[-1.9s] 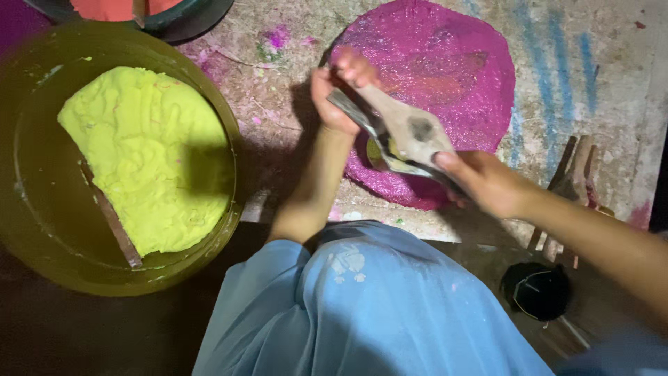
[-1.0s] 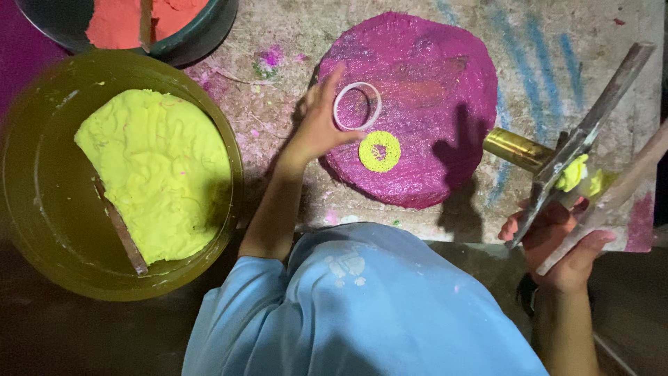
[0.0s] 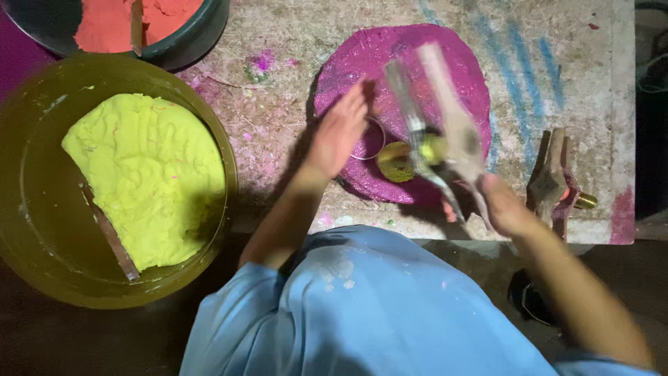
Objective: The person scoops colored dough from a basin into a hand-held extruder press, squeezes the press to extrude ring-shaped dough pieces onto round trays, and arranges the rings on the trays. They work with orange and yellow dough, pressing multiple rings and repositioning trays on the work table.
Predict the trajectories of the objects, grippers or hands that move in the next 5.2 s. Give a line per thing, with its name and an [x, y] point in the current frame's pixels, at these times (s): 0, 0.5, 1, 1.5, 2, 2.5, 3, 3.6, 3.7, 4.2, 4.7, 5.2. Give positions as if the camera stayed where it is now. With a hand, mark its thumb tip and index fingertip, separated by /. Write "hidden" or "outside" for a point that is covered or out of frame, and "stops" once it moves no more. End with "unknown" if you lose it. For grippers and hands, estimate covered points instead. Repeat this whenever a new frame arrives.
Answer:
hand-held dough extruder press: [438, 148] [371, 113] [385, 105] [392, 122] [528, 140] [460, 141] [306, 300] [148, 195] [141, 182] [36, 210] [41, 207] [66, 183]
white plastic ring mold: [364, 138] [364, 138] [364, 138] [364, 138] [363, 138] [353, 75] stops
flat knife for yellow dough: [112, 236] [112, 236] [112, 236] [112, 236] [112, 236] [112, 236] [112, 236] [112, 236] [116, 232] [135, 213] [131, 205] [122, 191]
left hand: [342, 111]/[373, 85] [270, 58]/[298, 72] [299, 53]/[316, 68] [305, 73]/[334, 74] [363, 165]/[367, 101] [416, 177]/[445, 84] [300, 307]/[321, 236] [156, 230]/[191, 217] [173, 206]/[190, 209] [76, 200]/[22, 189] [77, 198]/[19, 187] [81, 180]/[43, 156]
right hand: [484, 171]/[447, 184] [403, 121]/[419, 154] [409, 116]/[421, 124] [426, 129]/[440, 155] [560, 186]/[505, 170] [466, 205]/[468, 199] [362, 295]/[369, 251] [198, 107]/[161, 110] [169, 105]/[124, 91] [159, 227]/[163, 220] [145, 182]/[150, 176] [178, 182]/[164, 179]

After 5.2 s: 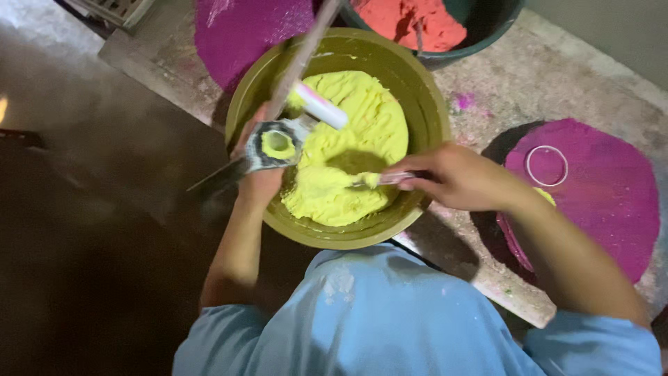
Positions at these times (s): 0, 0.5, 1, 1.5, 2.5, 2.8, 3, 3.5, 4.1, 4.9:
hand-held dough extruder press: [280, 134] [370, 141] [353, 107] [350, 90] [357, 140] [320, 114] [319, 91] [286, 66] [505, 217] [571, 275]
flat knife for yellow dough: [388, 179] [402, 155] [381, 97] [394, 148] [438, 168] [368, 110] [354, 152] [346, 156] [353, 142] [353, 142]
left hand: [293, 138]/[277, 105] [371, 156]/[378, 123] [359, 118]/[346, 76] [359, 108]/[349, 63] [355, 151]/[368, 113] [339, 130]/[328, 88] [334, 105]/[321, 61] [302, 77]/[278, 39] [466, 243]/[467, 216] [564, 265]/[615, 228]
right hand: [402, 188]/[385, 178] [435, 169]/[414, 153] [413, 168]/[405, 124] [409, 166]/[405, 139] [395, 175]/[394, 162] [407, 154]/[403, 125] [375, 178]/[365, 145] [370, 184]/[357, 157] [650, 238]/[632, 164] outside/[572, 330]

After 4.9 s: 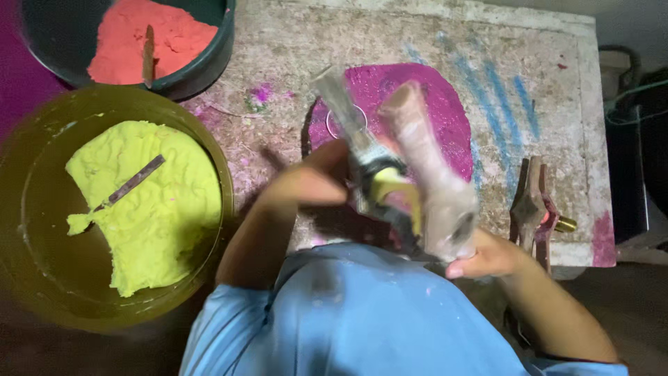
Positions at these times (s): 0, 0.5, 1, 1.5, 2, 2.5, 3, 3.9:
hand-held dough extruder press: [407, 193] [469, 187] [446, 189] [395, 183] [400, 156] [377, 156] [365, 140] [512, 157]
white plastic ring mold: [345, 121] [345, 121] [354, 164] [347, 159] stops
round magenta tray: [391, 141] [402, 150] [399, 138] stops
left hand: [357, 199]/[379, 146] [330, 171]/[320, 146] [352, 188]/[357, 168] [306, 128]/[335, 87] [316, 100]/[324, 84] [304, 100]/[312, 93] [301, 77]/[308, 78] [355, 192]/[357, 132]
right hand: [457, 273]/[430, 238] [462, 262]/[451, 201] [459, 252]/[436, 211] [466, 222]/[436, 216] [454, 180]/[454, 202] [412, 174]/[414, 200] [394, 165]/[388, 172] [560, 207]/[486, 199]

